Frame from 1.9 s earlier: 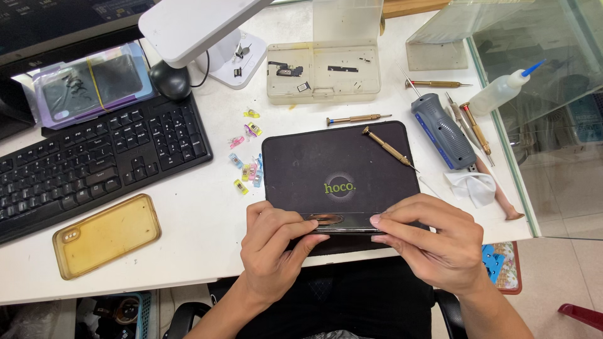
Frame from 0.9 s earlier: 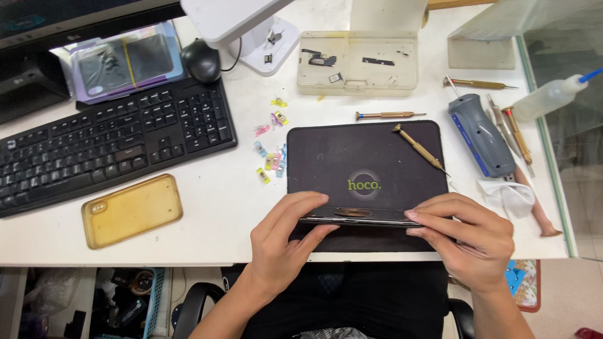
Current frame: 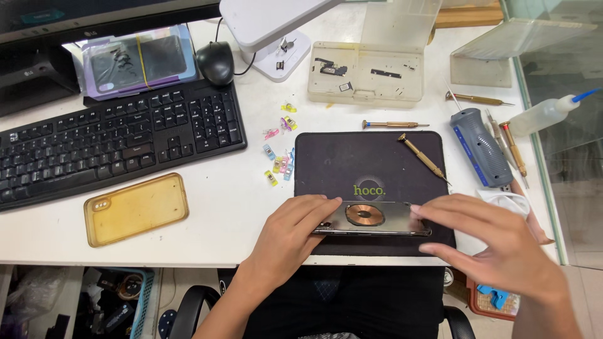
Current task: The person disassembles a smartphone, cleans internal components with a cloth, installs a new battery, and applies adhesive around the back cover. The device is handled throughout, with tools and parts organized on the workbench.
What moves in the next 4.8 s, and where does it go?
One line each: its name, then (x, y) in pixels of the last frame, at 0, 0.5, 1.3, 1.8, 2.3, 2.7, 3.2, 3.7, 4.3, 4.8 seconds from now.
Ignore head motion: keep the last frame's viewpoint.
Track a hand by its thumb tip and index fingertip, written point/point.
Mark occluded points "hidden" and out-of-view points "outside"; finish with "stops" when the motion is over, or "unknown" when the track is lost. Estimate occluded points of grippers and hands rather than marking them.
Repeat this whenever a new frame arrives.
smartphone with exposed copper coil: (371, 218) (367, 215) (364, 212) (353, 212) (349, 214) (354, 214) (360, 220) (362, 225) stops
left hand: (322, 237)/(337, 200) (324, 231)/(331, 210) (330, 225)/(328, 209) (331, 223)/(327, 208) (332, 224)/(327, 209) (331, 226)/(327, 211) (318, 237)/(325, 214) (315, 258)/(327, 194) (343, 261)/(344, 209) (347, 263)/(346, 208)
right hand: (425, 249)/(418, 209) (344, 82)/(358, 78) (353, 76)/(353, 73) (378, 225)/(371, 212) (381, 235)/(358, 212) (369, 236)/(360, 217) (382, 247)/(374, 192) (389, 259)/(377, 197) (381, 261)/(374, 206) (379, 259)/(365, 212)

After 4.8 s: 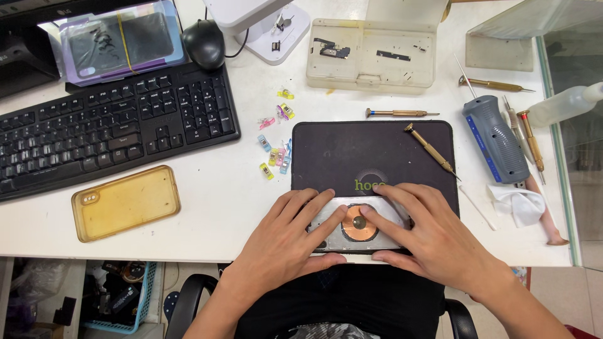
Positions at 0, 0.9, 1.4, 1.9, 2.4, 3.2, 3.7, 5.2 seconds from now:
white cleaning cloth: (517, 204) (517, 204) (517, 204) (517, 204) (517, 204) (508, 205) (566, 265) hidden
left hand: (344, 262)/(343, 206) (340, 253)/(348, 225) (334, 253)/(350, 229) (341, 259)/(349, 232) (353, 253)/(357, 226) (357, 251)/(354, 201) (322, 260)/(307, 198) outside/(453, 330)
right hand: (377, 258)/(363, 211) (377, 255)/(360, 224) (374, 261)/(361, 227) (398, 240)/(395, 217) (419, 244)/(421, 221) (515, 209)/(531, 198) (567, 264)/(584, 280) (465, 276)/(467, 263)

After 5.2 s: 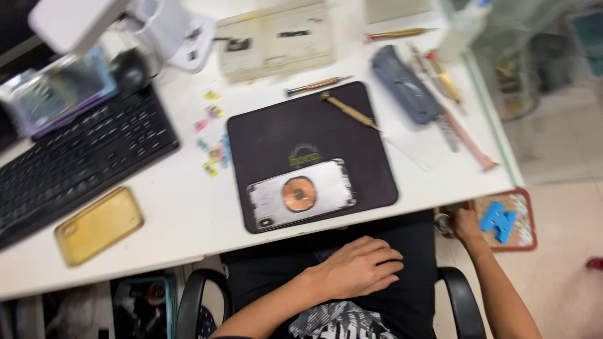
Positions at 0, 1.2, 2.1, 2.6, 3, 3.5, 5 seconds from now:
smartphone with exposed copper coil: (301, 195) (313, 195) (313, 198) (310, 198) (310, 200) (310, 201) (301, 199)
white cleaning cloth: hidden (353, 250) (262, 223) (267, 224) (271, 226) (272, 228) (266, 230)
left hand: (394, 284)/(398, 268) (258, 232)/(231, 181) (255, 235)/(230, 184) (253, 236)/(231, 186) (255, 232)/(231, 184) (259, 235)/(234, 186) (256, 242)/(231, 187)
right hand: (442, 223)/(442, 211) (373, 263)/(356, 245) (286, 241)/(269, 224) (286, 238)/(276, 223) (297, 249)/(281, 226) (295, 248)/(279, 233) (287, 252)/(275, 229)

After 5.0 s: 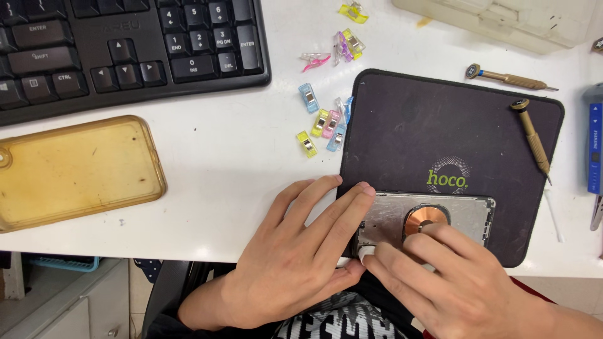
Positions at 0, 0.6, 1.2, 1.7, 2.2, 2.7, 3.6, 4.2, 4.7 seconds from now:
smartphone with exposed copper coil: (424, 224) (424, 225) (422, 224) (421, 218) (418, 211) (417, 208) (447, 214) stops
white cleaning cloth: (367, 252) (388, 255) (382, 249) (380, 240) (387, 241) (426, 247) (578, 213) stops
left hand: (360, 272)/(364, 191) (366, 273)/(365, 190) (367, 270)/(364, 192) (369, 266)/(366, 186) (366, 262)/(361, 183) (361, 260)/(359, 183) (437, 289)/(491, 252) (581, 333)/outside outside/(575, 332)
right hand: (404, 301)/(383, 257) (419, 298)/(397, 261) (412, 308)/(393, 260) (403, 275)/(397, 256) (406, 272)/(402, 258) (446, 283)/(452, 275) outside outside (531, 114)/(544, 104)

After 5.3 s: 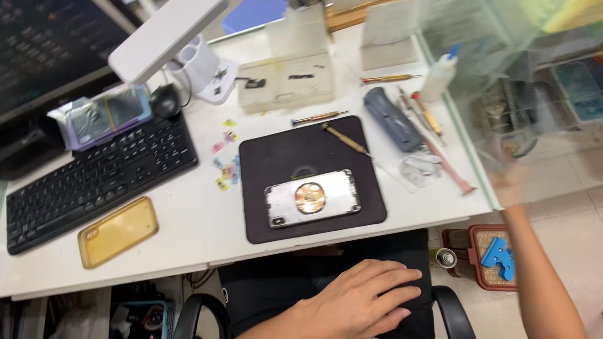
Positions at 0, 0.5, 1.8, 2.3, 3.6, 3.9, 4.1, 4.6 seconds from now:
Carbon adhesive tube: hidden (430, 308) (320, 246) (329, 250) (351, 233) (357, 226) (372, 213) (305, 159)
small white tube cap with pin: hidden hidden (265, 268) (274, 270) (282, 264) (274, 266) (192, 232) (178, 211)
left hand: (405, 317)/(411, 294) (353, 325)/(351, 292) (285, 271)/(271, 255) (291, 281)/(281, 262) (300, 266)/(287, 253) (290, 265)/(277, 253) (207, 227)/(200, 216) (223, 208)/(208, 194)
right hand: (492, 162)/(500, 161) (474, 290)/(482, 275) (333, 237)/(322, 232) (328, 253)/(324, 245) (355, 225)/(343, 226) (364, 216)/(352, 220) (382, 204)/(364, 207) (295, 162)/(295, 158)

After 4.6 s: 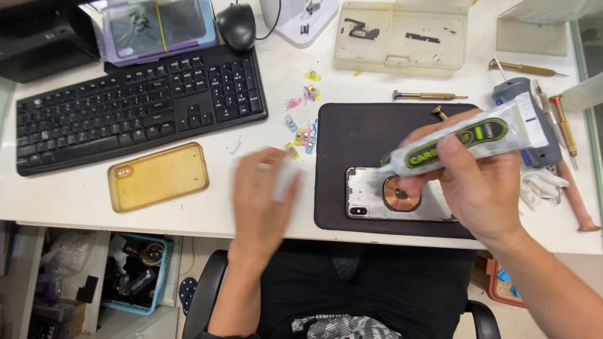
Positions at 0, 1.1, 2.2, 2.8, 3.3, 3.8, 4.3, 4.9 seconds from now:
Carbon adhesive tube: (464, 143) (400, 132) (383, 157) (380, 162) (379, 165) (375, 162) stops
left hand: (298, 173)/(286, 152) (364, 162)/(376, 122) (357, 160)/(361, 138) (357, 162)/(359, 139) (356, 163)/(360, 142) (354, 158)/(358, 137) stops
right hand: (453, 145)/(438, 136) (364, 146)/(368, 141) (351, 155)/(363, 152) (350, 155)/(360, 154) (350, 157)/(357, 154) (347, 154)/(355, 147) stops

